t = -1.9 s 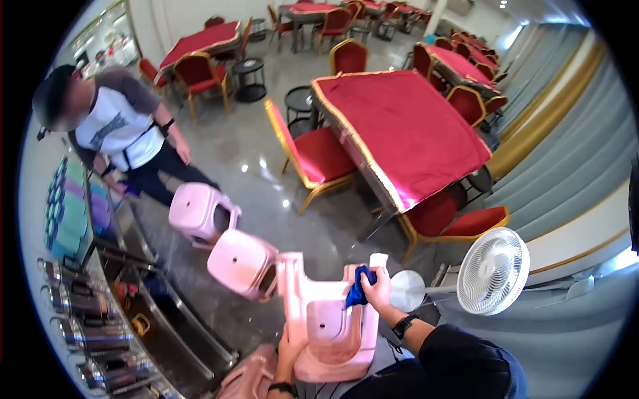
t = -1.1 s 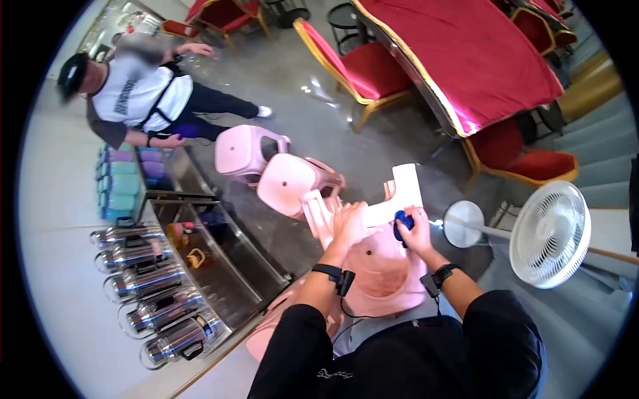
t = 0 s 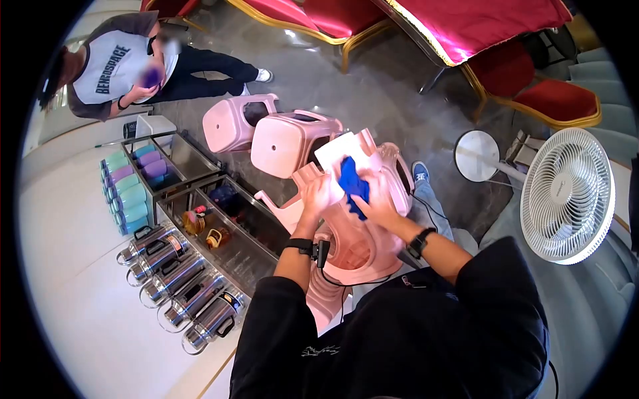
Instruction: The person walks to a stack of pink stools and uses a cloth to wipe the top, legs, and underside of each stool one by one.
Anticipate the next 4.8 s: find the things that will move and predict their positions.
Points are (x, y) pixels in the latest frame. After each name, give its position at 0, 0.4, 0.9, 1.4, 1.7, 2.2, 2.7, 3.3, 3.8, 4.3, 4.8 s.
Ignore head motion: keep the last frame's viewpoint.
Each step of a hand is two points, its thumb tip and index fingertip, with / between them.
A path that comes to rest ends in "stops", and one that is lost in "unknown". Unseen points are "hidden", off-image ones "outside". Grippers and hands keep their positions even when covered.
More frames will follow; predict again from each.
pink plastic stool: (351, 214) (349, 209) (348, 209) (349, 200) (349, 199) (345, 199) (342, 208) (340, 204) (338, 210) (340, 206) (335, 210)
blue cloth: (352, 184) (349, 154) (352, 151) (356, 147) (371, 198) (370, 217) (346, 177) (332, 150) (332, 145) (319, 150) (347, 186)
left hand: (332, 177)/(330, 180) (339, 170)/(334, 187) (342, 172)/(338, 183) (344, 171)/(334, 186) (327, 167)/(321, 182) (318, 169)/(314, 180) (318, 174)/(312, 186) (324, 174)/(315, 188) (321, 176)/(312, 192) (308, 177)/(310, 191) (305, 178)/(310, 192)
right hand: (355, 197)/(363, 176) (345, 143)/(352, 134) (351, 142)/(359, 132) (355, 139)/(362, 131) (368, 195)/(374, 181) (363, 206)/(363, 193) (343, 176)/(349, 158) (321, 144)/(328, 135) (323, 133)/(330, 129) (327, 166)/(327, 153) (352, 197)/(350, 186)

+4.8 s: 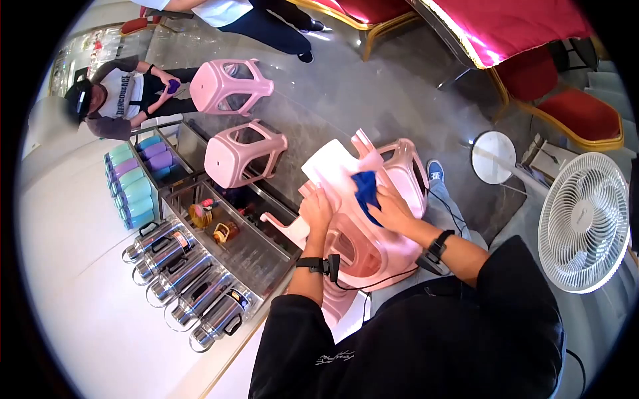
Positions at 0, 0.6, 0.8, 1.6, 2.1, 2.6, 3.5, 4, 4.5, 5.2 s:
pink plastic stool: (351, 217) (356, 218) (352, 221) (353, 216) (341, 215) (372, 208) (359, 223) (359, 221) (364, 225) (359, 233)
blue cloth: (365, 194) (339, 196) (333, 196) (352, 196) (367, 241) (368, 252) (346, 248) (413, 243) (413, 258) (383, 178)
left hand: (320, 184)/(325, 197) (326, 189)/(324, 179) (323, 189)/(318, 185) (324, 176)/(323, 185) (272, 188)/(272, 196) (317, 186)/(308, 177) (316, 195)/(318, 205) (326, 194)/(325, 201) (343, 196)/(333, 201) (332, 200)/(331, 202)
right hand: (370, 207)/(368, 194) (348, 205)/(341, 180) (344, 205)/(340, 189) (355, 197)/(358, 174) (365, 249)/(361, 237) (373, 260)/(368, 249) (348, 258)/(350, 240) (417, 224)/(417, 219) (418, 248)/(414, 244) (374, 193)/(376, 173)

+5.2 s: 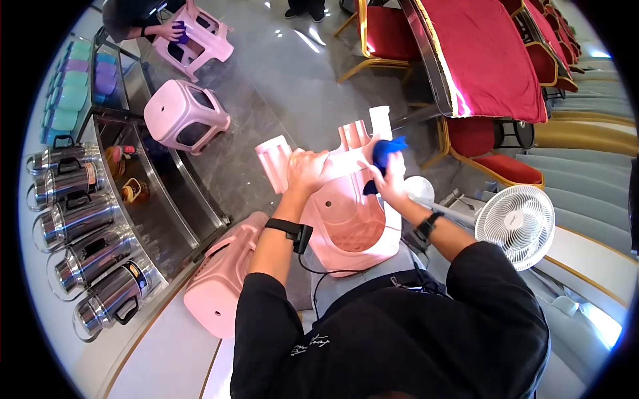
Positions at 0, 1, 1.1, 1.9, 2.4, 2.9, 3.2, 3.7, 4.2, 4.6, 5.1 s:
pink plastic stool: (344, 199) (338, 194) (331, 192) (323, 204) (329, 208) (333, 206) (324, 200) (326, 207) (349, 203) (354, 203) (357, 203)
blue cloth: (384, 154) (372, 147) (370, 146) (325, 177) (334, 178) (332, 190) (332, 245) (341, 222) (349, 162) (357, 164) (367, 159)
left hand: (330, 158)/(323, 162) (334, 155)/(331, 157) (309, 157)/(307, 164) (290, 142)/(287, 158) (303, 144)/(296, 158) (313, 139)/(298, 159) (295, 135)/(286, 153) (294, 133)/(287, 155) (316, 135)/(327, 151) (328, 133)/(330, 151) (337, 137)/(337, 149)
right hand: (371, 165)/(380, 148) (380, 141)/(392, 138) (373, 132)/(383, 128) (330, 172)/(341, 146) (335, 179)/(335, 165) (339, 183)/(342, 175) (346, 243)/(343, 238) (338, 233)/(339, 231) (353, 149)/(365, 135) (358, 148)/(366, 144) (358, 152)/(382, 136)

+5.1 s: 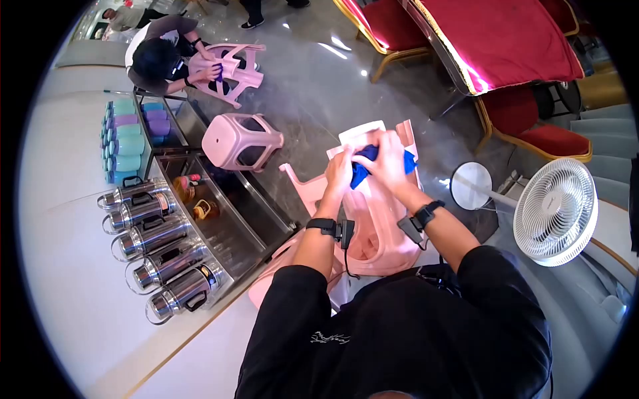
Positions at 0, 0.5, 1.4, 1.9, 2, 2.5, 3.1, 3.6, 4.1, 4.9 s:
pink plastic stool: (369, 202) (365, 202) (335, 212) (339, 211) (340, 206) (347, 203) (347, 203) (346, 197) (347, 196) (341, 201)
blue cloth: (365, 163) (366, 161) (354, 181) (324, 194) (341, 177) (356, 169) (355, 147) (368, 151) (350, 148) (350, 198)
left hand: (345, 146)/(353, 155) (346, 157)/(335, 172) (292, 186)/(265, 184) (301, 188)/(297, 183) (295, 188)/(297, 189) (335, 157)/(331, 159) (340, 159)/(339, 163) (338, 154)/(332, 168) (338, 158)/(339, 163) (326, 162)/(326, 163)
right hand: (356, 158)/(376, 139) (361, 152)/(366, 147) (356, 190)/(348, 174) (324, 200)/(317, 183) (343, 189)/(337, 174) (367, 173)/(370, 161) (345, 146)/(367, 128) (368, 149)/(374, 137) (347, 151)/(348, 141) (358, 193)/(349, 179)

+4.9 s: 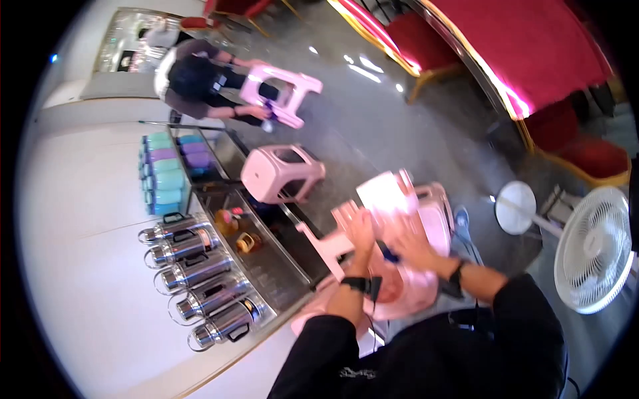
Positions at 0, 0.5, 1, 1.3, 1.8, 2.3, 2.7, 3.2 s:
pink plastic stool: (381, 249) (384, 247) (383, 246) (380, 247) (380, 250) (386, 268) (383, 258) (382, 252)
blue cloth: (388, 252) (395, 234) (380, 228) (392, 259) (402, 208) (361, 243) (344, 239) (367, 236)
left hand: (365, 211)/(365, 210) (356, 210)/(358, 215) (359, 210)/(361, 210) (352, 212)/(354, 219) (359, 209)/(356, 214) (320, 237)/(329, 241) (335, 237)/(323, 230) (344, 233)/(322, 227)
right hand: (397, 246)/(388, 234) (402, 239)/(396, 215) (386, 229)/(385, 214) (397, 262)/(392, 245) (400, 202)/(396, 190) (363, 250)/(360, 229) (345, 251)/(343, 240) (375, 250)/(376, 244)

